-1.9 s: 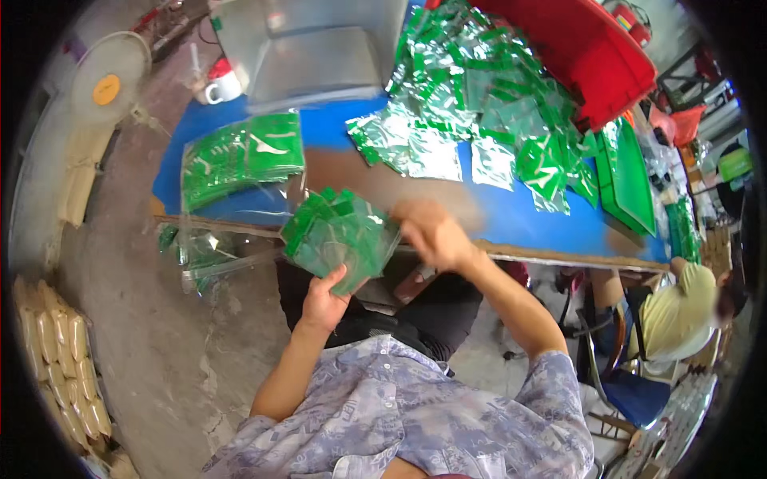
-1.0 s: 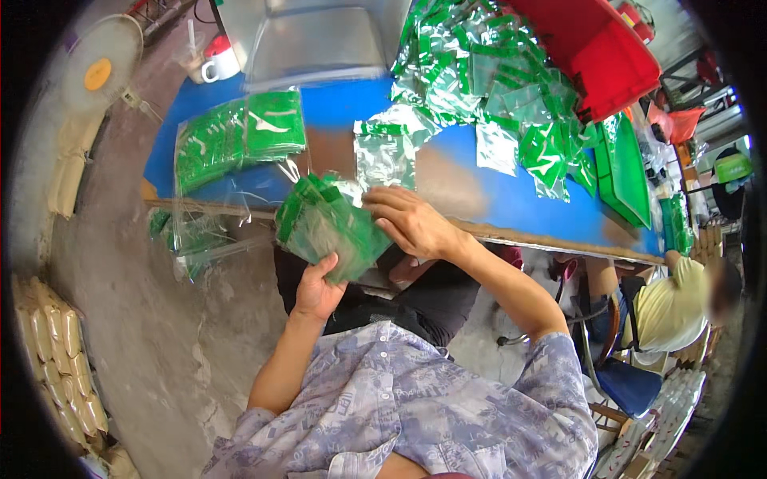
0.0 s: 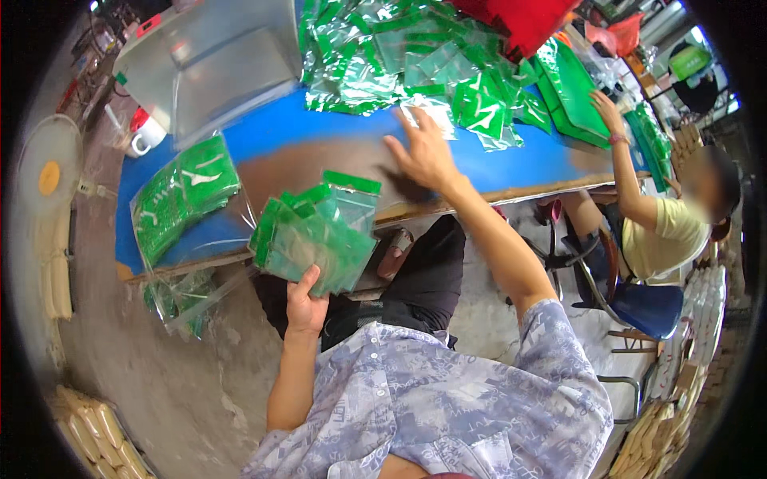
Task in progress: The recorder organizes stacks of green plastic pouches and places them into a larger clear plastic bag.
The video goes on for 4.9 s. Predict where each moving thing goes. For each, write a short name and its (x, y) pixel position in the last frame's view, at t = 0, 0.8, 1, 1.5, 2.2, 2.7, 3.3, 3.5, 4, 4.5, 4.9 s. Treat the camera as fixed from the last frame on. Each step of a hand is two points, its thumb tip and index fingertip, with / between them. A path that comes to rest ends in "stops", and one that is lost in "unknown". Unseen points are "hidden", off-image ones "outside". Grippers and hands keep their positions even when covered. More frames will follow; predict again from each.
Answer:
stack of green pouches: (315, 236) (322, 237) (320, 240) (317, 238) (317, 240) (330, 246) (328, 235) (331, 230) (322, 241) (339, 236) (325, 237)
green and clear pouch: (429, 116) (418, 176) (424, 170) hidden hidden hidden hidden hidden hidden hidden hidden
green and clear pouch: hidden hidden hidden hidden (408, 146) (413, 165) (377, 181) hidden hidden hidden hidden
green and clear pouch: hidden hidden hidden hidden (445, 136) (447, 139) (445, 149) (445, 149) (431, 144) (373, 191) hidden
left hand: (315, 269)/(309, 244) (315, 274)/(317, 249) (312, 276)/(316, 252) (307, 272)/(313, 250) (302, 273)/(315, 246) (314, 281)/(328, 249) (321, 270)/(322, 246) (326, 265)/(328, 243) (309, 280)/(326, 251) (324, 276)/(334, 244) (313, 278)/(321, 249)
right hand: (389, 136)/(400, 113) (422, 230)/(423, 177) (443, 191)/(441, 174) (411, 107)/(438, 87) (425, 176)/(420, 145) (446, 146)/(443, 138) (389, 240)/(383, 209) (401, 196)/(407, 167) (423, 172)/(436, 149) (382, 221)/(371, 216) (374, 216)/(364, 227)

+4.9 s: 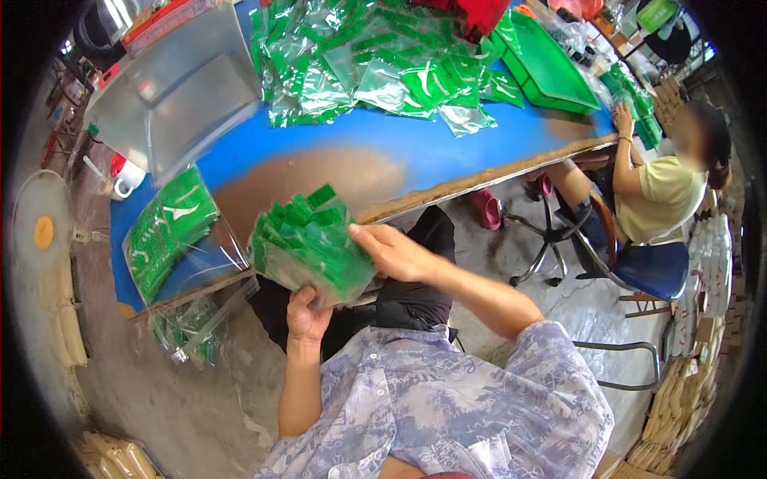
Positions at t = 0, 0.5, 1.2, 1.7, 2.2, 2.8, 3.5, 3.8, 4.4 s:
stack of green pouches: (312, 248) (291, 262) (292, 259) (292, 266) (289, 176) (275, 177) (300, 185) (282, 182) (310, 150)
green and clear pouch: (381, 86) (381, 86) (326, 174) hidden hidden hidden hidden hidden hidden
left hand: (305, 290)/(311, 260) (279, 310)/(288, 280) (290, 298)/(293, 270) (297, 295)/(298, 272) (297, 213)/(267, 179) (292, 212)/(243, 162) (316, 215)/(252, 164) (304, 218)/(242, 166) (328, 200)/(297, 167)
right hand: (355, 221)/(348, 233) (443, 63)/(451, 60) (343, 215)/(341, 180) (307, 226)/(309, 177) (308, 210)/(322, 132) (298, 221)/(293, 154) (313, 217)/(300, 165) (307, 222)/(296, 171) (311, 175)/(310, 158)

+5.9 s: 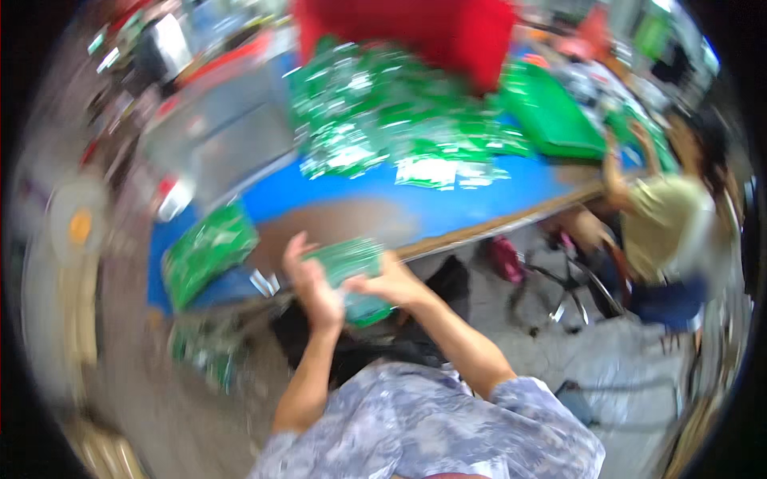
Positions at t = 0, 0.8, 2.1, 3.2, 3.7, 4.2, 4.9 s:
stack of green pouches: (354, 279) (397, 289) (359, 298) (268, 295) (237, 272) hidden hidden
large clear bag of green pouches: (216, 263) (216, 263) (216, 263) (218, 258) (240, 254) (271, 243) (290, 249)
left hand: (306, 264)/(298, 237) (139, 315)/(77, 268) (213, 329)/(209, 303) (234, 264)/(232, 259) (234, 234)/(233, 227) (327, 213)/(319, 210) (243, 228)/(255, 229)
right hand: (346, 288)/(338, 260) (412, 274)/(398, 269) (372, 289)/(360, 270) (246, 274)/(245, 281) (196, 265)/(194, 268) (354, 193)/(328, 187) (273, 198)/(251, 237)

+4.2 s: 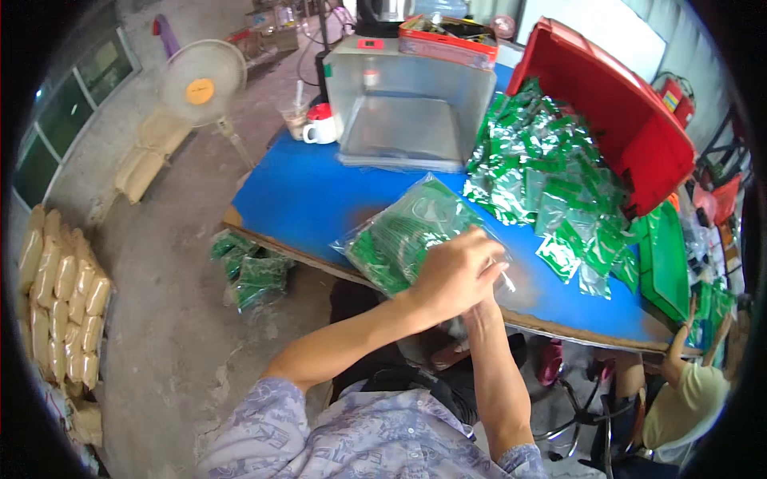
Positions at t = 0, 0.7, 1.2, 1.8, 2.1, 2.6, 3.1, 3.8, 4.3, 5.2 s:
large clear bag of green pouches: (413, 239) (428, 251) (438, 258) (454, 262) (452, 256) (459, 255) (443, 264) (430, 252) (431, 245) (356, 215)
left hand: (495, 257)/(490, 249) (400, 210)/(403, 215) (428, 215)/(422, 199) (437, 215)/(442, 195) (429, 201)/(427, 190) (427, 197)/(432, 195) (408, 264)/(407, 228) (387, 227)/(392, 196) (439, 272)/(447, 222) (350, 234)/(363, 193)
right hand: (519, 251)/(510, 236) (448, 206)/(400, 222) (476, 211)/(464, 243) (482, 217)/(481, 240) (484, 213)/(482, 236) (471, 240)/(468, 257) (440, 297)/(440, 304) (423, 274)/(414, 277) (536, 265)/(544, 250) (540, 211)/(563, 199)

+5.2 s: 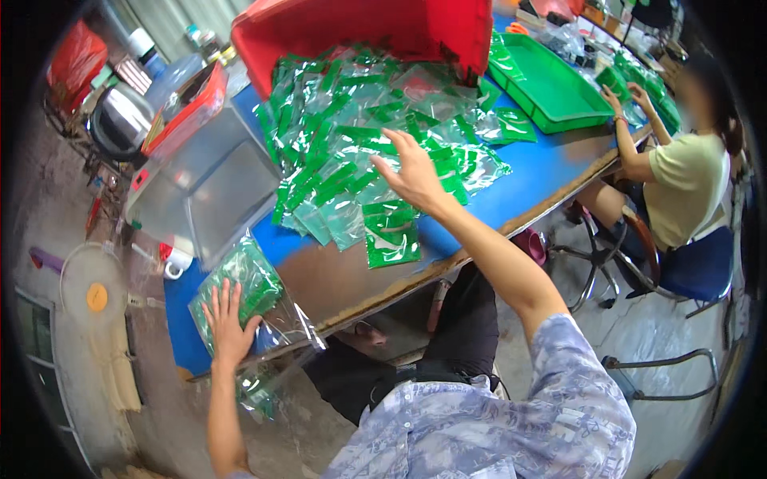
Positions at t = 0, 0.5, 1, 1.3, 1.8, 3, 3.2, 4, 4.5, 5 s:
stack of green pouches: hidden hidden hidden hidden (358, 304) (345, 314) (332, 323) (340, 323) (334, 321) (343, 323)
green and clear pouch: (391, 232) (381, 257) (346, 260) (346, 260) (346, 260) hidden hidden hidden hidden hidden
green and clear pouch: hidden (435, 185) (435, 183) (458, 220) hidden hidden hidden hidden hidden hidden
left hand: (255, 318)/(234, 283) (393, 357)/(395, 363) (360, 333)/(373, 336) (389, 339)/(398, 341) (375, 316)/(381, 305) (359, 335)/(351, 322) (349, 341)/(341, 329) (353, 337)/(352, 325) (348, 338)/(345, 323) (357, 336)/(355, 319)
right hand: (371, 169)/(386, 136) (399, 262)/(401, 248) (398, 226)/(411, 187) (451, 270)/(456, 224) (390, 291)/(391, 275) (389, 280)/(368, 264) (364, 288)/(357, 271) (348, 258)/(336, 232) (364, 283)/(348, 256) (373, 293)/(358, 279)

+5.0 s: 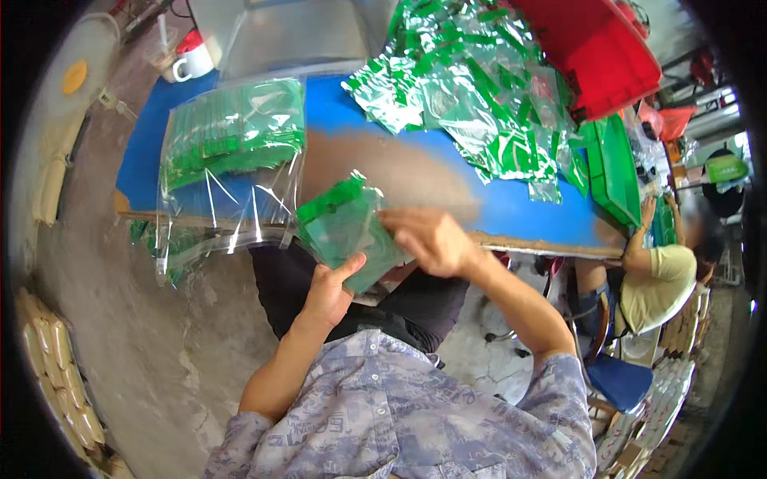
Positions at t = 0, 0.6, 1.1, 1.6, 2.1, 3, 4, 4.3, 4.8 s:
stack of green pouches: (350, 234) (344, 231) (347, 241) (358, 245) (338, 236) (345, 242) (349, 241) (336, 251) (339, 241)
left hand: (359, 255)/(359, 235) (347, 262)/(347, 240) (343, 269)/(341, 242) (355, 274)/(356, 248) (334, 264)/(336, 242) (338, 277)/(352, 249) (352, 274)/(354, 244) (346, 286)/(331, 247) (342, 267)/(342, 245)
right hand: (406, 222)/(397, 199) (396, 160)/(410, 135) (407, 143)/(435, 111) (415, 137)/(436, 107) (414, 151)/(438, 122) (423, 221)/(425, 217) (415, 159)/(421, 140) (391, 192)/(397, 165) (369, 161)/(378, 129)

